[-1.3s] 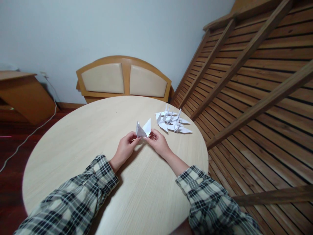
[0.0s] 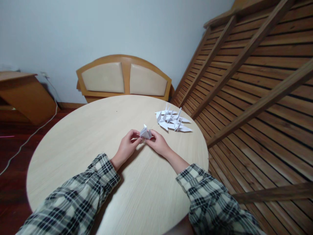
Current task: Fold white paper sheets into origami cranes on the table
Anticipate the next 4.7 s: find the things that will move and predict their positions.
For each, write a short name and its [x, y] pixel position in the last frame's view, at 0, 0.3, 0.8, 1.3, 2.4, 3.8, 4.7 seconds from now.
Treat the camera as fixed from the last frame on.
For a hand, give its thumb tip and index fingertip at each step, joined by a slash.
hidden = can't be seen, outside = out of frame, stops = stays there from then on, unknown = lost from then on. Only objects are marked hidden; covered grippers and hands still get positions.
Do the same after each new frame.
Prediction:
left hand: [142, 138]/[141, 136] [142, 138]/[140, 137] [143, 137]/[142, 136] [144, 138]/[145, 137] [139, 132]/[141, 135] [145, 138]/[139, 131] [144, 139]/[143, 137]

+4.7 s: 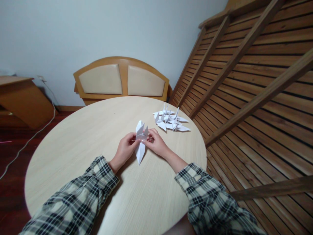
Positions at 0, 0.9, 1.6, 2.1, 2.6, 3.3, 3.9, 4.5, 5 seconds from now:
white origami paper: [142, 139] [145, 143] [133, 136] [138, 140] [140, 139] [138, 139] [140, 139] stops
left hand: [142, 139]/[141, 137] [146, 143]/[145, 144] [133, 132]/[133, 132] [140, 136]/[138, 138] [139, 135]/[138, 141] [138, 135]/[139, 140] [139, 135]/[138, 140] stops
right hand: [140, 141]/[142, 133] [160, 125]/[146, 124] [141, 138]/[140, 140] [141, 141]/[142, 144] [141, 139]/[146, 142] [142, 138]/[143, 142] [143, 139]/[143, 140] [143, 137]/[144, 139] [141, 138]/[142, 137]

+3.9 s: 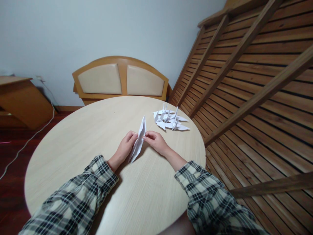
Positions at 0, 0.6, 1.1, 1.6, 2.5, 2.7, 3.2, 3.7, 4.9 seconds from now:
white origami paper: [140, 138] [140, 137] [141, 138] [140, 138] [141, 145] [144, 145] [143, 139] [142, 138] [140, 137]
left hand: [139, 134]/[138, 139] [141, 135]/[139, 139] [140, 136]/[140, 139] [139, 137]/[139, 139] [143, 139]/[141, 144] [145, 143]/[144, 141] [142, 140]/[142, 132] [139, 137]/[139, 135] [136, 136]/[135, 134]
right hand: [142, 138]/[142, 139] [142, 136]/[144, 138] [141, 137]/[142, 136] [141, 137]/[143, 135] [142, 137]/[143, 138] [146, 132]/[148, 137] [145, 133]/[146, 133] [142, 139]/[145, 134] [143, 141]/[141, 135]

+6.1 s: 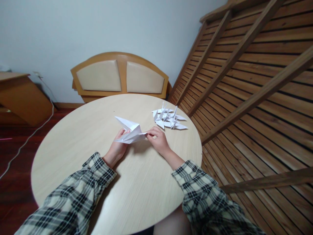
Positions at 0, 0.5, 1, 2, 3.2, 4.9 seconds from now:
white origami paper: [132, 132] [136, 128] [136, 128] [137, 132] [148, 125] [144, 128]
left hand: [130, 132]/[131, 130] [131, 132]/[131, 130] [128, 130]/[126, 129] [127, 129]/[124, 125] [132, 135]/[135, 133] [127, 134]/[127, 123]
right hand: [146, 134]/[143, 135] [147, 130]/[146, 127] [145, 133]/[145, 128] [143, 135]/[145, 124] [161, 122]/[158, 124] [164, 122]/[162, 124]

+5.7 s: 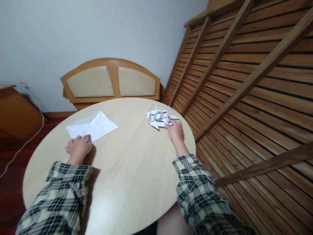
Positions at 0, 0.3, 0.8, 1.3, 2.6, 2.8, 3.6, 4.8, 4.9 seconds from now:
white paper crane: [167, 123] [169, 122] [174, 118] [137, 137] [134, 138] [133, 138] [131, 138] [134, 138] [135, 137]
left hand: [94, 139]/[92, 138] [96, 139]/[94, 134] [130, 141]/[133, 134] [139, 142]/[138, 141] [132, 138]/[129, 132] [131, 137]/[128, 132] [128, 136]/[125, 131] [132, 139]/[132, 136] [135, 142]/[134, 136]
right hand: [169, 123]/[170, 122] [176, 121]/[176, 121] [179, 117]/[176, 120] [141, 131]/[143, 137] [138, 138]/[138, 132] [136, 138]/[138, 134] [137, 140]/[139, 137] [141, 135]/[141, 134] [143, 132]/[142, 131]

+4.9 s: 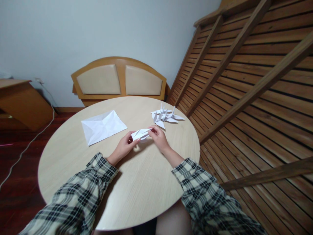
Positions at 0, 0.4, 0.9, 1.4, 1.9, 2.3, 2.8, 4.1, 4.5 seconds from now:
left hand: [140, 140]/[139, 134] [142, 142]/[139, 136] [141, 141]/[137, 132] [142, 142]/[142, 136] [138, 135]/[138, 136] [138, 135]/[139, 136] [140, 137]/[134, 140] [134, 136]/[133, 138] [134, 137]/[133, 139]
right hand: [148, 131]/[147, 130] [150, 129]/[148, 128] [151, 127]/[151, 127] [152, 127]/[152, 127] [140, 138]/[142, 132] [141, 136]/[141, 136] [143, 134]/[144, 130] [144, 131]/[142, 132] [140, 133]/[141, 131]

